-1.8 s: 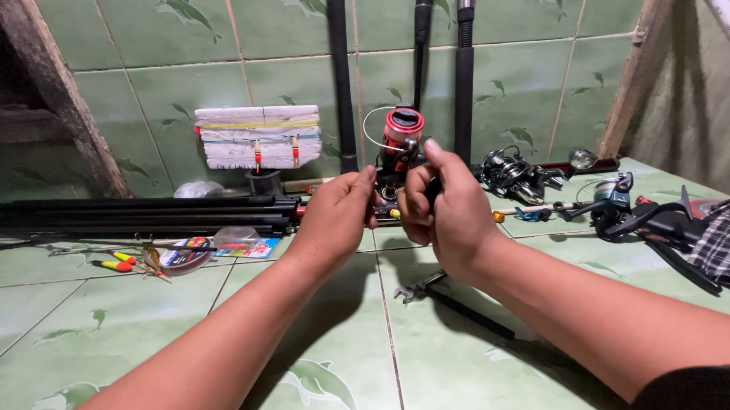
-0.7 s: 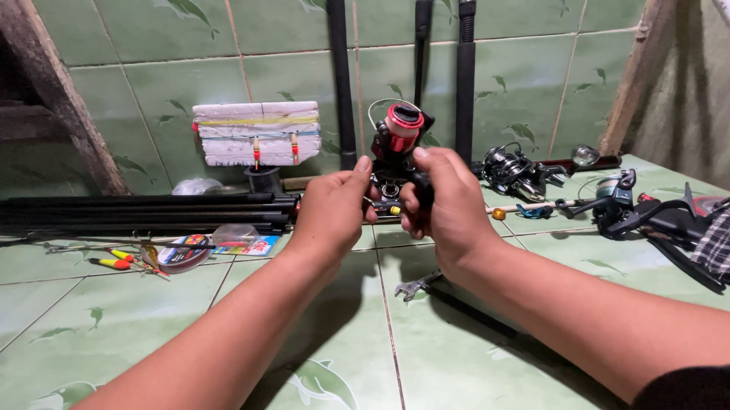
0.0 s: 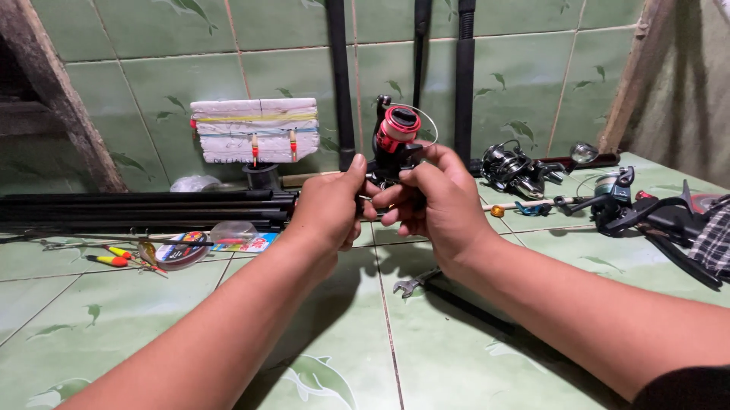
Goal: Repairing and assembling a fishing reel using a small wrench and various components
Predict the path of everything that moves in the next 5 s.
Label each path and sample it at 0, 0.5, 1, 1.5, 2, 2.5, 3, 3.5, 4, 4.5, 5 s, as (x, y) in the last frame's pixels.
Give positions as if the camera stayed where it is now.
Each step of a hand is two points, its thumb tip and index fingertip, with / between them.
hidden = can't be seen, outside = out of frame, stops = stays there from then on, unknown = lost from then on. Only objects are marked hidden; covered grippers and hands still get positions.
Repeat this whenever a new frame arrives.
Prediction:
red and black spinning reel: (396, 146) (395, 151) (396, 154) (398, 152) (394, 152) (395, 159) stops
black reel crank handle: (360, 203) (356, 203) (355, 208) (361, 211) (355, 206) (360, 181) (362, 181) (345, 163) (336, 165) stops
left hand: (354, 157)/(374, 194) (352, 156)/(368, 192) (352, 157)/(371, 192) (362, 172)/(375, 194) (355, 169)/(367, 190) (364, 154)/(354, 137) (373, 194)/(375, 182) (362, 157)/(359, 172) (352, 154)/(355, 170) (356, 161)/(355, 170) (351, 154)/(353, 167)
right hand: (408, 172)/(415, 154) (401, 190)/(387, 137) (402, 192)/(410, 146) (411, 187)/(424, 156) (400, 189)/(400, 148) (416, 178)/(420, 155) (416, 187)/(416, 169) (415, 182)/(421, 169) (411, 186)/(415, 169) (412, 192)/(409, 176) (412, 190)/(418, 164)

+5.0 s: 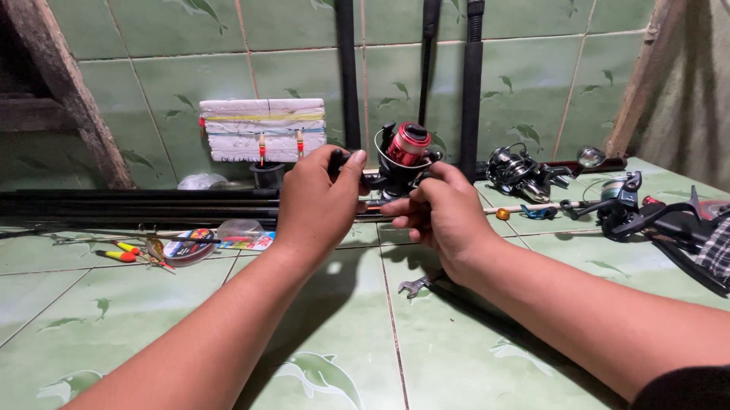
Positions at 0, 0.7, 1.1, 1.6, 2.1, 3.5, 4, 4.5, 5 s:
red and black spinning reel: (405, 161) (402, 157) (396, 162) (393, 160) (393, 161) (388, 172) (361, 150) (349, 162) (341, 166)
black reel crank handle: (346, 166) (356, 179) (350, 182) (352, 190) (354, 191) hidden hidden hidden hidden
small black reel screw cap: (415, 230) (415, 230) (415, 230) (415, 230) (415, 230) (415, 230) (415, 230) (414, 236) (396, 187)
left hand: (358, 155)/(360, 167) (350, 159)/(358, 174) (343, 154)/(355, 177) (333, 169)/(342, 180) (341, 176)/(344, 184) (381, 206)/(370, 226) (369, 184)/(352, 209) (351, 162)/(334, 224) (341, 157)/(354, 217)
right hand: (419, 191)/(424, 165) (419, 186)/(426, 164) (411, 192)/(407, 163) (412, 188)/(417, 166) (416, 191)/(411, 179) (414, 188)/(411, 185) (451, 107)/(420, 148) (422, 240)/(414, 233) (401, 184)/(400, 169)

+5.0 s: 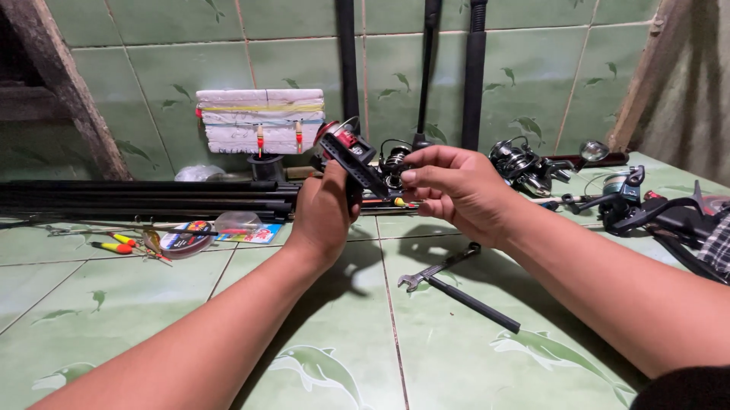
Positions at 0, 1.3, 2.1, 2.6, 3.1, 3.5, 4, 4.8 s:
red and black spinning reel: (348, 157) (355, 166) (360, 165) stops
small black reel screw cap: (405, 179) (388, 178) (394, 171) (391, 169) (394, 170) (394, 168) (395, 168) hidden
left hand: (347, 148)/(361, 209) (360, 146)/(365, 192) (367, 147)/(361, 199) (364, 146)/(361, 196) (368, 147)/(359, 197) (366, 147)/(361, 193) (366, 148)/(361, 193) (371, 156)/(364, 198)
right hand: (408, 177)/(407, 161) (395, 184)/(396, 168) (397, 174)/(397, 165) (394, 173)/(397, 169) (396, 175)/(396, 168) (398, 173)/(398, 167) stops

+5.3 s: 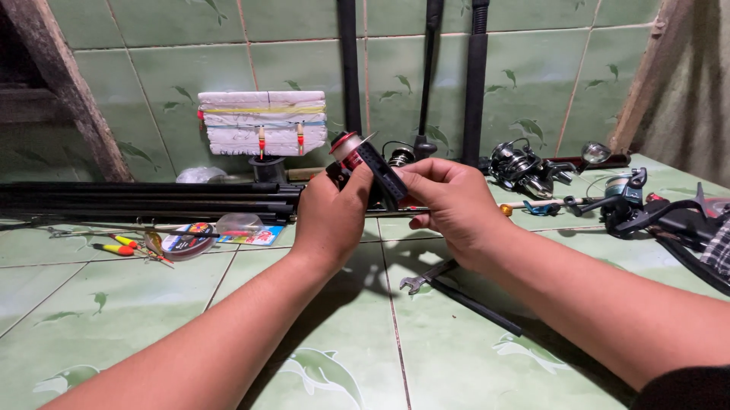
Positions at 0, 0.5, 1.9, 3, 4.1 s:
left hand: (371, 160)/(358, 202) (373, 170)/(362, 204) (384, 159)/(375, 173) (384, 154)/(381, 173) (373, 163)/(344, 144)
right hand: (394, 175)/(397, 178) (396, 182)/(398, 175) (397, 183)/(397, 166) (397, 186)/(398, 164) (409, 149)/(379, 159)

